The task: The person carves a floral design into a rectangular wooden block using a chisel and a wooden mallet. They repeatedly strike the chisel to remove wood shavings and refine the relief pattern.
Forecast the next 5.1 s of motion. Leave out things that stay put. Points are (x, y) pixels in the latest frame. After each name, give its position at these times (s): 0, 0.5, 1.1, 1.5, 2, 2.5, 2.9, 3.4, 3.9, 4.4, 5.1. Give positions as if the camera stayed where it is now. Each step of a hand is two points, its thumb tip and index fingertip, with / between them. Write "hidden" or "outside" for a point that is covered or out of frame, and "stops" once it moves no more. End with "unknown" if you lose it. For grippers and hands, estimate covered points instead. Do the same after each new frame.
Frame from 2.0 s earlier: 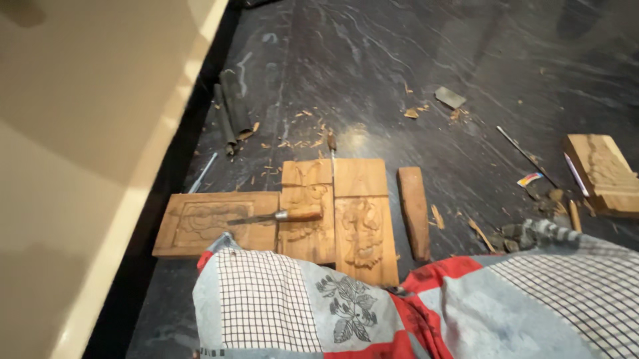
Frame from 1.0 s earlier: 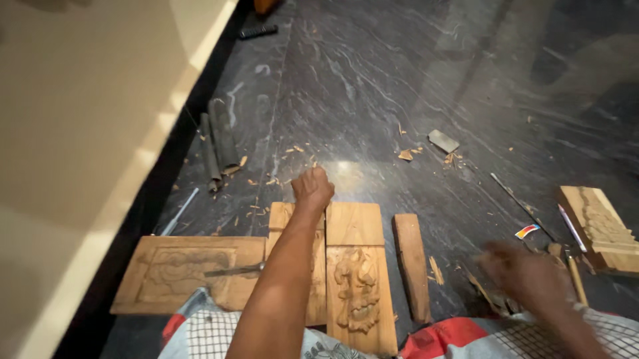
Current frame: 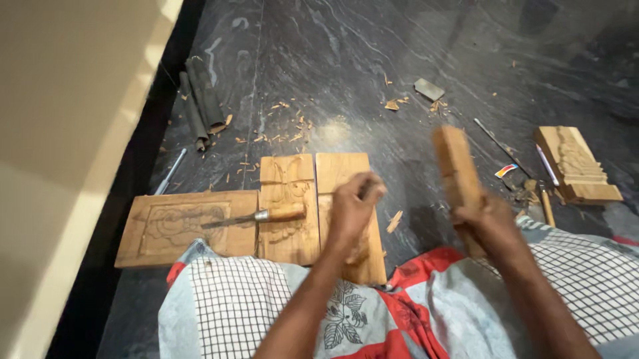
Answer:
thin chisel with dark wooden handle: (361, 193) (396, 206) (391, 204) (391, 205) (392, 202) (392, 201) (394, 202) (404, 208) (390, 201) stops
wooden block mallet: (462, 189) (511, 213) (503, 216) (504, 217) (477, 231) (450, 223) (467, 222) (458, 222) (472, 220) (450, 229) (470, 222)
left hand: (381, 187)/(381, 178) (422, 210)/(426, 194) (421, 206)/(417, 196) (412, 205)/(417, 201) (413, 201)/(416, 197) (409, 202)/(416, 198) (409, 207)/(418, 202) (418, 213)/(423, 210) (408, 204)/(415, 200) stops
right hand: (454, 217)/(455, 206) (498, 231)/(488, 229) (485, 225)/(487, 225) (485, 228)/(487, 230) (451, 248)/(464, 229) (426, 246)/(459, 200) (434, 246)/(475, 204) (432, 246)/(458, 204) (442, 245)/(482, 204) (428, 255)/(457, 211) (442, 243)/(467, 205)

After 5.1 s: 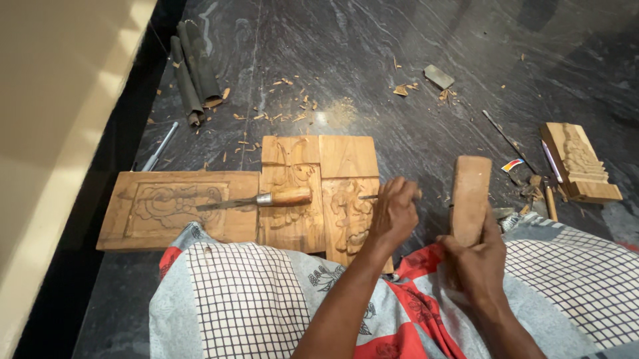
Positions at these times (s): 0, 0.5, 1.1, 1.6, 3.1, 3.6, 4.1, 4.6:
thin chisel with dark wooden handle: (390, 195) (391, 197) (391, 195) (390, 195) (338, 180) (353, 186) (329, 175) (341, 177)
wooden block mallet: (467, 219) (443, 228) (472, 216) (441, 227) (448, 222) (402, 186) (437, 182) (431, 178)
left hand: (407, 199)/(415, 195) (409, 202)/(416, 198) (408, 200)/(415, 197) (405, 198)/(411, 190) (352, 182)/(350, 182) (359, 186)/(358, 179) (340, 175)/(341, 177) (354, 179)/(350, 177)
right hand: (442, 239)/(468, 202) (426, 251)/(448, 207) (445, 235)/(477, 198) (425, 248)/(446, 209) (425, 240)/(460, 194) (404, 227)/(417, 171) (429, 221)/(460, 164) (427, 218)/(458, 160)

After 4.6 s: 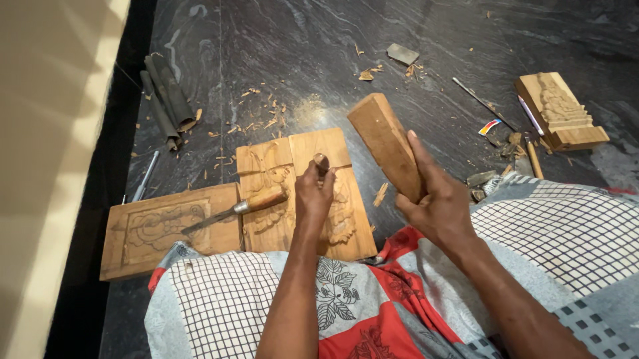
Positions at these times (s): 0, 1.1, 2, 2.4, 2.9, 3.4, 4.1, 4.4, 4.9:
thin chisel with dark wooden handle: (321, 170) (315, 165) (330, 170) (311, 165) (326, 165) (317, 169) (322, 168) (335, 170) (309, 163)
wooden block mallet: (394, 155) (390, 155) (366, 163) (393, 148) (386, 141) (371, 165) (391, 150) (370, 160) (389, 156)
left hand: (333, 169)/(330, 168) (326, 162)/(327, 163) (339, 169)/(336, 164) (320, 161)/(322, 160) (337, 166)/(335, 162) (328, 166)/(331, 166) (334, 171)/(334, 164) (342, 171)/(342, 163) (318, 169)/(320, 166)
right hand: (400, 195)/(414, 132) (401, 196)/(407, 135) (385, 192)/(368, 145) (401, 192)/(412, 129) (396, 185)/(409, 124) (388, 195)/(382, 140) (401, 191)/(412, 132) (391, 194)/(384, 141) (405, 194)/(404, 137)

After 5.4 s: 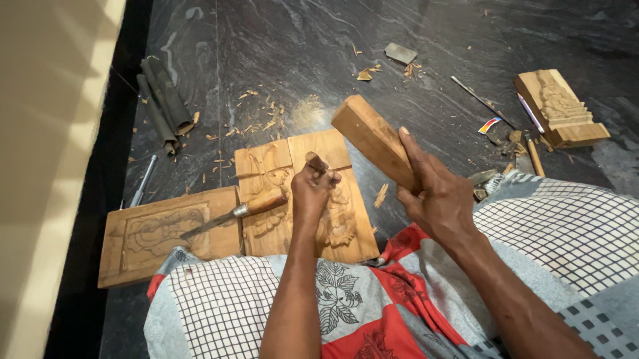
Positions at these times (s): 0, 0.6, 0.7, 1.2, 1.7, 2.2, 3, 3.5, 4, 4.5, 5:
thin chisel with dark wooden handle: (318, 170) (321, 170) (321, 170) (322, 172) (328, 177) (324, 173) (320, 174) (331, 187) (315, 176) (332, 185) (311, 172)
wooden block mallet: (383, 150) (374, 146) (382, 139) (371, 150) (358, 164) (376, 149) (375, 147) (358, 173) (384, 146) (359, 167) (391, 152)
left hand: (331, 170)/(331, 167) (334, 174)/(332, 168) (334, 174)/(332, 169) (335, 177)/(333, 172) (338, 178)/(335, 173) (336, 181)/(333, 174) (335, 183)/(333, 178) (341, 188)/(338, 182) (329, 180)/(328, 176) (341, 188)/(339, 181) (324, 175)/(321, 166)
right hand: (401, 193)/(405, 132) (396, 186)/(394, 129) (400, 182)/(405, 122) (393, 184)/(386, 131) (385, 191)/(370, 143) (395, 188)/(394, 130) (393, 190)/(392, 131) (387, 196)/(368, 151) (396, 188)/(406, 127) (382, 198)/(371, 151) (404, 192)/(408, 135)

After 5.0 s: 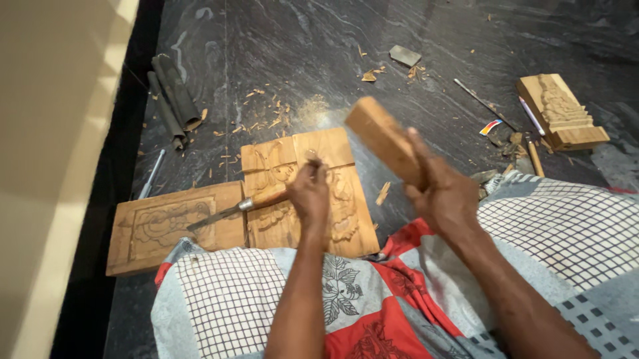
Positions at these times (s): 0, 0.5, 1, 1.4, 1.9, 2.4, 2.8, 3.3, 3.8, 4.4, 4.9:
thin chisel with dark wooden handle: (313, 168) (364, 149) (373, 161) (368, 161) (368, 158) (369, 161) (370, 163) (374, 163) (372, 163) (382, 166) (371, 162)
wooden block mallet: (393, 149) (447, 135) (448, 131) (434, 118) (420, 118) (425, 128) (433, 130) (436, 129) (434, 130) (440, 131) (429, 129)
left hand: (327, 171)/(324, 162) (374, 146)/(370, 129) (392, 158)/(391, 133) (381, 152)/(376, 132) (380, 151)/(378, 137) (382, 154)/(379, 139) (382, 158)/(383, 150) (391, 159)/(387, 140) (386, 157)/(386, 145) (396, 171)/(399, 155) (384, 153)/(385, 144)
right hand: (405, 189)/(411, 132) (433, 175)/(462, 122) (432, 164)/(451, 126) (421, 157)/(442, 104) (420, 154)/(424, 106) (423, 161)/(427, 124) (429, 167)/(435, 127) (432, 162)/(441, 119) (429, 166)/(439, 121) (429, 167)/(445, 121) (425, 167)/(438, 117)

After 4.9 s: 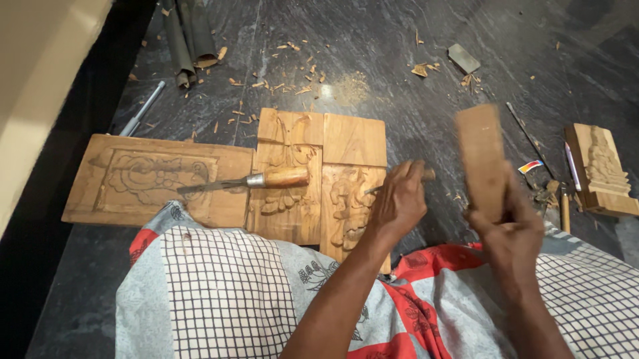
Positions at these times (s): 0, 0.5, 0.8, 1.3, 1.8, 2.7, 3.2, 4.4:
wooden block mallet: (485, 174) (479, 186) (489, 192) (475, 176) (482, 141) (473, 148) (480, 152) (462, 188)
left hand: (418, 180)/(423, 169) (416, 185)/(423, 177) (422, 199)/(434, 184) (418, 172)/(419, 154) (414, 166)/(414, 150) (414, 170)/(414, 158) (416, 170)/(420, 162) (417, 185)/(426, 177)
right hand: (467, 213)/(499, 163) (461, 220)/(485, 184) (468, 227)/(490, 185) (463, 212)/(499, 163) (471, 179)/(505, 124) (466, 187)/(484, 141) (468, 186)/(477, 155) (463, 221)/(479, 177)

